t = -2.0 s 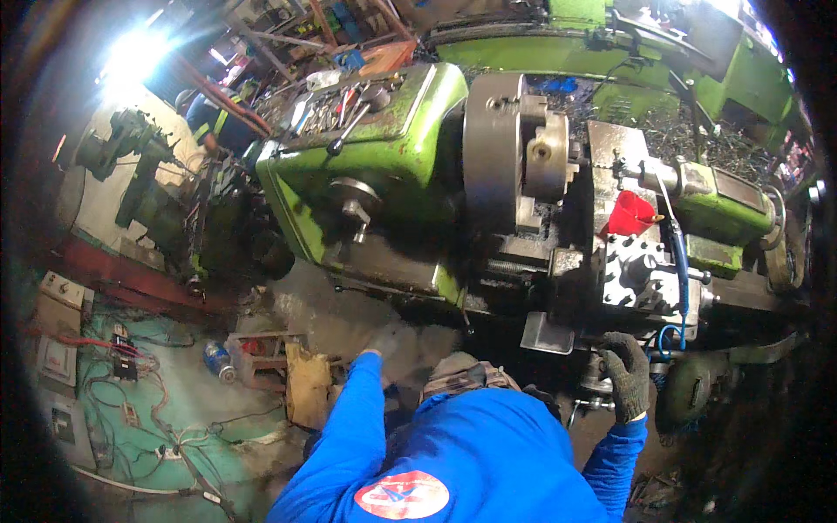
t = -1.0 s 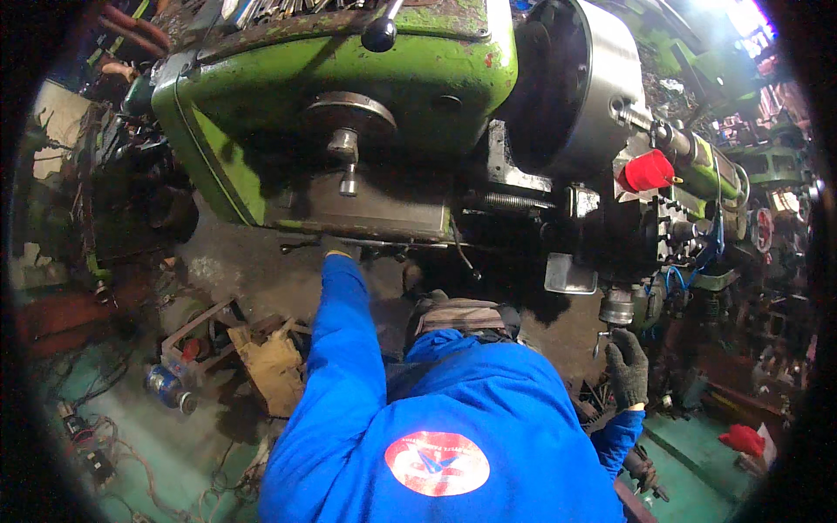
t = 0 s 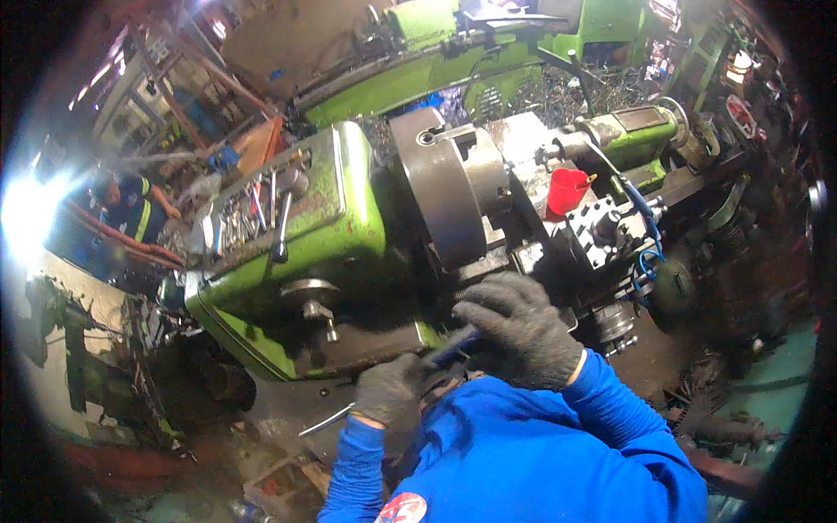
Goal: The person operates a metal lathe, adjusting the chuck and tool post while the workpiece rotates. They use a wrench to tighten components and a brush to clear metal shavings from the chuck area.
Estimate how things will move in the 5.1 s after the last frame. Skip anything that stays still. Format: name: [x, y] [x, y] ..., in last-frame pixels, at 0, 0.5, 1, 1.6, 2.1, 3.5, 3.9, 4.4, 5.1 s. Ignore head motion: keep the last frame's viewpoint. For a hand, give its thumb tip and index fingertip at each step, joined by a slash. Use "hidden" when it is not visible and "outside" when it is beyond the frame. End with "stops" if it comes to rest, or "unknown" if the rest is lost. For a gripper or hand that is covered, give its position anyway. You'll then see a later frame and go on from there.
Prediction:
chuck key with long pipe handle: [392, 382] [492, 309] [554, 221] [519, 121] [517, 115] [500, 100] [512, 97] [484, 78] [465, 79]
round steel lathe chuck: [451, 183] [451, 183] [448, 169] [456, 163] [469, 177] stops
tailstock quill with drill bit: [565, 146] [565, 146] [565, 146] [565, 146] [565, 146] [565, 146] [565, 146] [565, 146] [539, 182]
left hand: [428, 375]/[417, 365] [537, 302]/[533, 279] [476, 201]/[438, 169] [466, 158]/[429, 129] [466, 116]/[443, 106] [481, 106]/[437, 121] [478, 105]/[435, 121] [469, 118]/[451, 121] [497, 103]/[489, 93]
right hand: [480, 355]/[464, 308] [552, 350]/[560, 337] [602, 289]/[612, 284] [547, 145]/[556, 140] [531, 126]/[540, 119] [583, 98]/[586, 93] [574, 83]/[568, 75] [579, 60]/[578, 46] [684, 123]/[686, 120]

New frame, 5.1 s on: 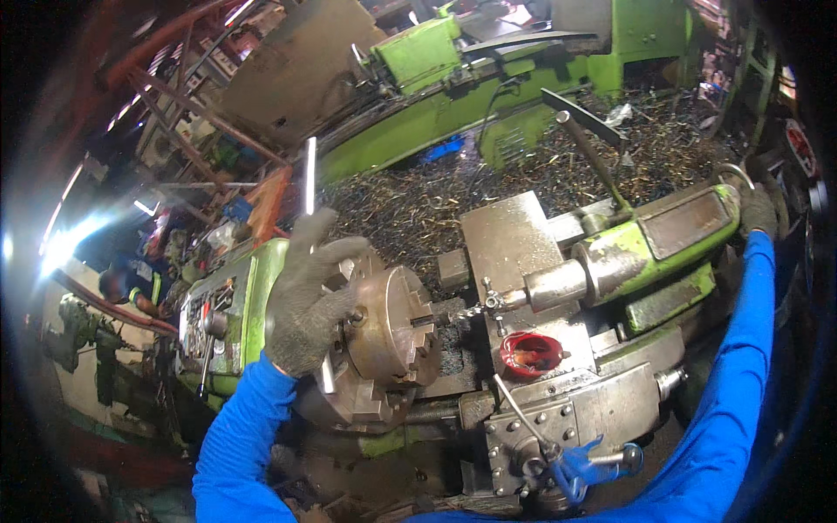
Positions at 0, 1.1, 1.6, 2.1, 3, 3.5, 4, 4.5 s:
chuck key with long pipe handle: [314, 248] [315, 257] [293, 321] [453, 350] [418, 273] [431, 277] [421, 277] [417, 280]
small metal bushing: [425, 319] [425, 319] [425, 319] [441, 343] [466, 380] [493, 348] [465, 340] [489, 354]
tailstock quill with drill bit: [530, 293] [545, 302] stops
left hand: [358, 290]/[360, 260] [363, 268]/[334, 242] [349, 297]/[362, 238] [389, 261]/[390, 266] [347, 243]/[350, 259] [346, 247]/[347, 261] stops
right hand: [748, 194]/[750, 187] [763, 201]/[773, 190] [487, 497]/[490, 479] [522, 321]/[528, 317] [479, 367]/[493, 359] [503, 336]/[517, 328] [480, 336]/[495, 324] [500, 346]/[510, 337]

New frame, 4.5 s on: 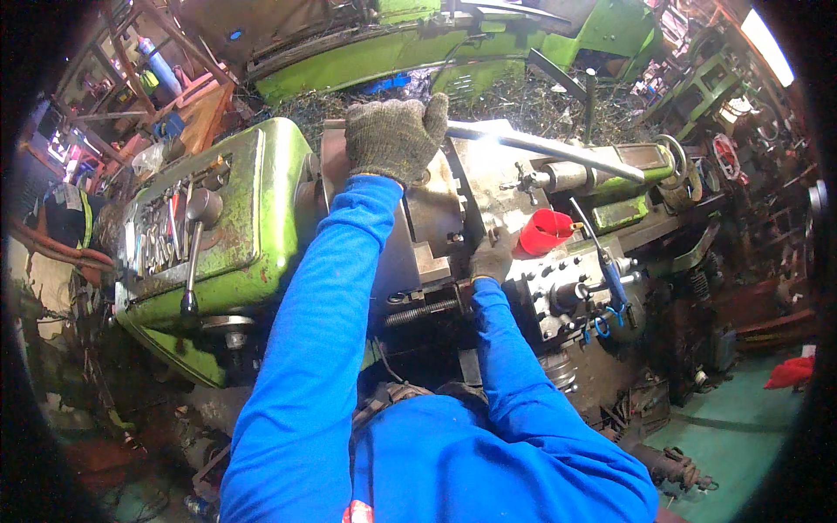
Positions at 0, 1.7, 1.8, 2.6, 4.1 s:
chuck key with long pipe handle: [504, 137] [499, 116] [493, 114] [476, 118] [490, 83]
small metal bushing: [494, 234] [465, 352] [463, 352] hidden hidden
left hand: [443, 100]/[413, 124] [416, 92]/[389, 98] [409, 99]/[387, 93] [382, 98]/[368, 95] [414, 93]/[395, 86]
right hand: [491, 235]/[498, 229] [443, 367]/[437, 340] [443, 367]/[437, 340] [780, 234]/[785, 230] outside

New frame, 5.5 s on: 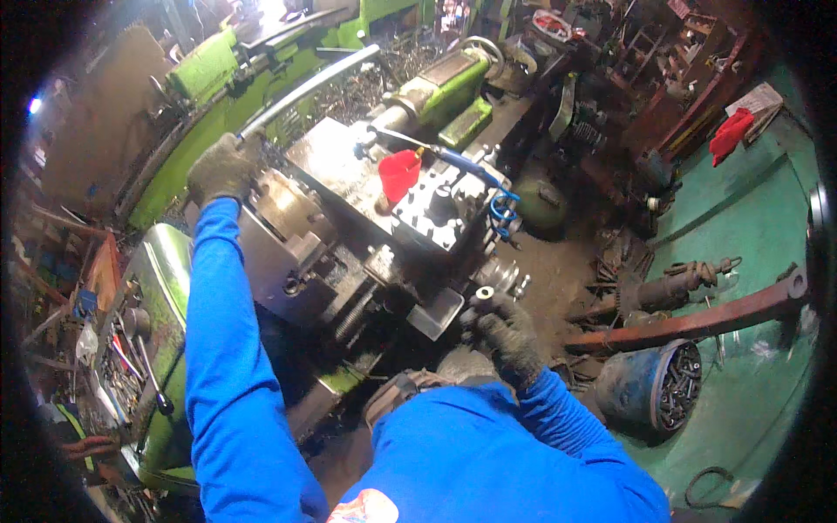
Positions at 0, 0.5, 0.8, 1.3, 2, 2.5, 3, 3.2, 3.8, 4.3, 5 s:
chuck key with long pipe handle: [290, 99] [290, 104] [290, 104] [269, 111] [279, 117] [285, 135] [296, 146] [303, 140] [316, 138] stops
small metal bushing: [484, 295] [437, 292] [426, 277] [426, 278] [397, 266] [403, 247] [379, 237] [369, 237] [365, 235] [368, 239] [373, 256]
left hand: [261, 130]/[235, 150] [263, 134]/[236, 154] [255, 139]/[227, 163] [244, 147]/[221, 171] [274, 137]/[241, 156] [288, 153]/[255, 162] [294, 164]/[265, 163] [287, 164]/[260, 168] [285, 173]/[255, 178] stops
right hand: [486, 317]/[480, 300] [426, 309]/[424, 285] [419, 306]/[420, 278] [424, 300]/[418, 276] [411, 261]/[393, 254] [400, 236]/[390, 240] [376, 245]/[376, 233] [355, 257]/[360, 234] [353, 254]/[359, 234] [359, 254]/[359, 237] [377, 279]/[372, 260]

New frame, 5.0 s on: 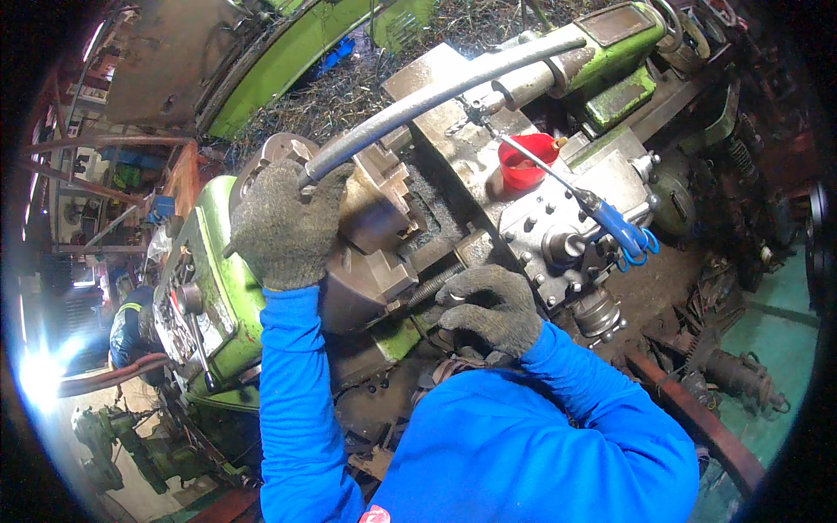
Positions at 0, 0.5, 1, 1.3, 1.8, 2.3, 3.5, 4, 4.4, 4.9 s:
chuck key with long pipe handle: [399, 114] [399, 111] [401, 109] [399, 112] [390, 114] [377, 115] [358, 126] [342, 133] [333, 138] [313, 130]
small metal bushing: [454, 298] [457, 309] [459, 304] [433, 286] [475, 319] [474, 313] [463, 295] [469, 297] [469, 292] [461, 276]
left hand: [342, 170]/[307, 182] [344, 169]/[305, 179] [343, 172]/[301, 172] [346, 170]/[303, 172] [349, 166]/[305, 162] [345, 163]/[309, 150] [343, 161]/[308, 147] [343, 158]/[310, 154] [342, 159]/[303, 158] [325, 147]/[284, 156]
right hand: [449, 330]/[451, 307] [443, 335]/[460, 294] [446, 337]/[459, 292] [457, 307]/[461, 285] [471, 326]/[465, 304] [474, 326]/[465, 298] [459, 300]/[450, 280] [476, 279]/[463, 286] [476, 279]/[463, 286] [455, 294]/[458, 265]

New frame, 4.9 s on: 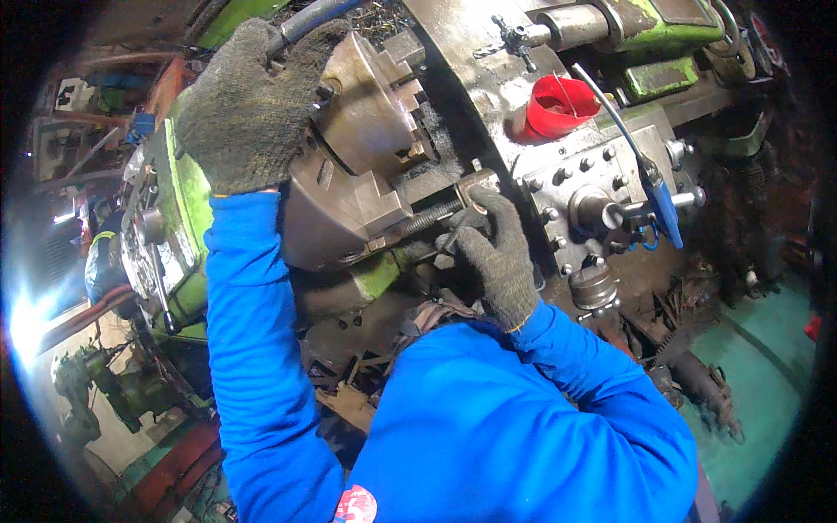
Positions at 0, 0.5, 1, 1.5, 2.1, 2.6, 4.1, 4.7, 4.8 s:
chuck key with long pipe handle: [314, 18] outside outside outside outside outside [411, 19] outside outside
round steel lathe chuck: [347, 146] [346, 142] [336, 146] [343, 135] [343, 134] [336, 130] stops
small metal bushing: [467, 220] [475, 224] [484, 243] [474, 145] [433, 83] [433, 83] hidden [418, 90] [419, 90]
left hand: [326, 39]/[271, 49] [295, 16]/[257, 38] [285, 9]/[248, 35] [325, 39]/[282, 39] [346, 55]/[295, 51] [333, 11]/[282, 32] [325, 82]/[291, 70] [328, 54]/[289, 55] [331, 50]/[291, 49]
right hand: [458, 240]/[464, 206] [458, 241]/[475, 209] [464, 263]/[488, 229] [452, 160]/[471, 135] [449, 74]/[463, 66] [445, 75]/[453, 65] [447, 79]/[450, 81] [444, 88]/[444, 73] [443, 86]/[442, 72]

